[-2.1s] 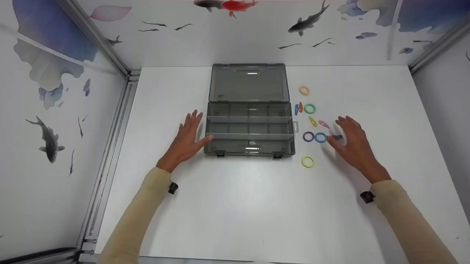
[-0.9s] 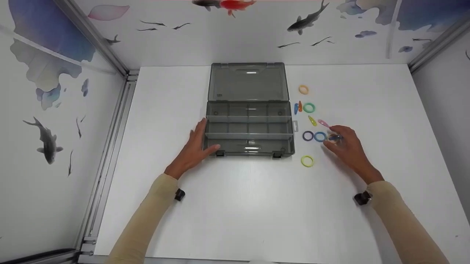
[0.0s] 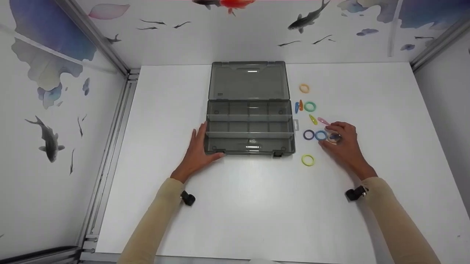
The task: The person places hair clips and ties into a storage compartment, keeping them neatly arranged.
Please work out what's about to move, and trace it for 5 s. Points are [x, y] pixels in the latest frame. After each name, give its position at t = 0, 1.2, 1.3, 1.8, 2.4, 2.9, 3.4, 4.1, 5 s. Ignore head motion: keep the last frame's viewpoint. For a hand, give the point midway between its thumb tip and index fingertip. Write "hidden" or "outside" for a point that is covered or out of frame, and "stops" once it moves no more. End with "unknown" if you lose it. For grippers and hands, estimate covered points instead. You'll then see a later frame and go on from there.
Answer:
light blue hair tie: [321, 135] [322, 132] [322, 129] [313, 120] [294, 108] [279, 102] [259, 101] [233, 107] [224, 107]
right hand: [324, 136] [325, 134] [324, 132] [316, 122] [297, 111] [281, 105] [262, 104] [237, 109] [228, 109]

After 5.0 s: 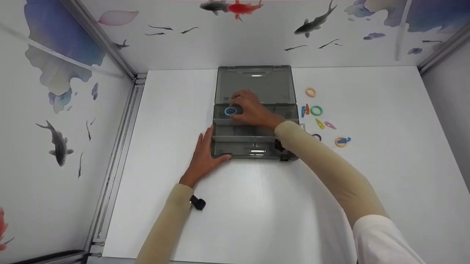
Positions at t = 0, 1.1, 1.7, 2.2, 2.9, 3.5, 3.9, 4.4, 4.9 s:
right hand: [234, 113] [239, 112] [258, 106] [278, 105] [306, 111] [329, 122] [340, 130] [346, 140] [348, 142]

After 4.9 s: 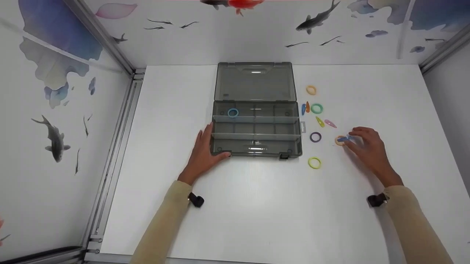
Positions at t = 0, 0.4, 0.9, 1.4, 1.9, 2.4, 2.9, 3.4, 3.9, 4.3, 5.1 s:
blue hair clip: [344, 139] [344, 139] [344, 139] [344, 137] [347, 132] [338, 126] [326, 123] [313, 117] [298, 116] [288, 118] [267, 122]
right hand: [348, 140] [350, 140] [351, 139] [351, 140] [355, 136] [347, 128] [334, 126] [322, 120] [308, 119] [296, 121] [276, 124]

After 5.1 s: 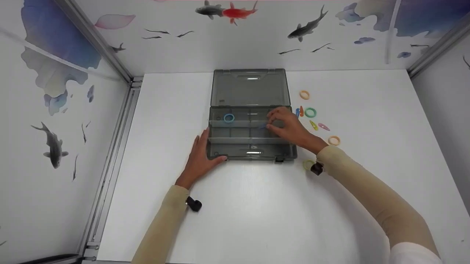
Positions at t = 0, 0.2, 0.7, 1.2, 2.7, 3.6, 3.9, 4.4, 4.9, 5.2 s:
blue hair clip: [262, 126] [258, 126] [247, 126] [234, 127] [242, 135] stops
right hand: [271, 128] [268, 128] [257, 129] [243, 131] [249, 128] [290, 126] [306, 125] [325, 129] [331, 134] [333, 137]

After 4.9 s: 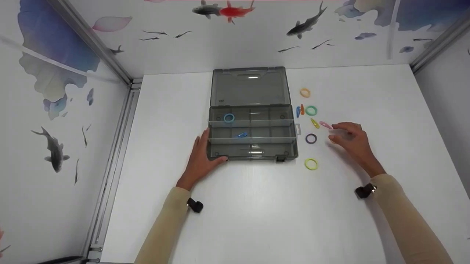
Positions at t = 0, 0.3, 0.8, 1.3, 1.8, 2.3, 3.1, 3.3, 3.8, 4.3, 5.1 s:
pale orange hair tie: [335, 139] [335, 139] [336, 139] [336, 139] [336, 139] [336, 138] [334, 131] [330, 129] [322, 128] [314, 122] [292, 115]
right hand: [333, 132] [335, 135] [335, 139] [334, 140] [335, 140] [336, 140] [335, 132] [330, 131] [323, 130] [315, 124] [294, 117]

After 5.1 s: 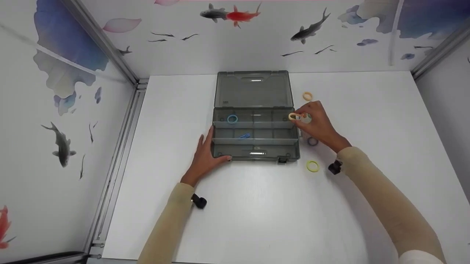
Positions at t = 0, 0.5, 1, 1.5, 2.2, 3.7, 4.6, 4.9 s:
pale orange hair tie: [295, 117] [283, 114] [274, 113] [262, 113] [251, 114] [249, 120] stops
right hand: [296, 120] [284, 118] [274, 117] [263, 117] [253, 117] [253, 115] [276, 111] [281, 112]

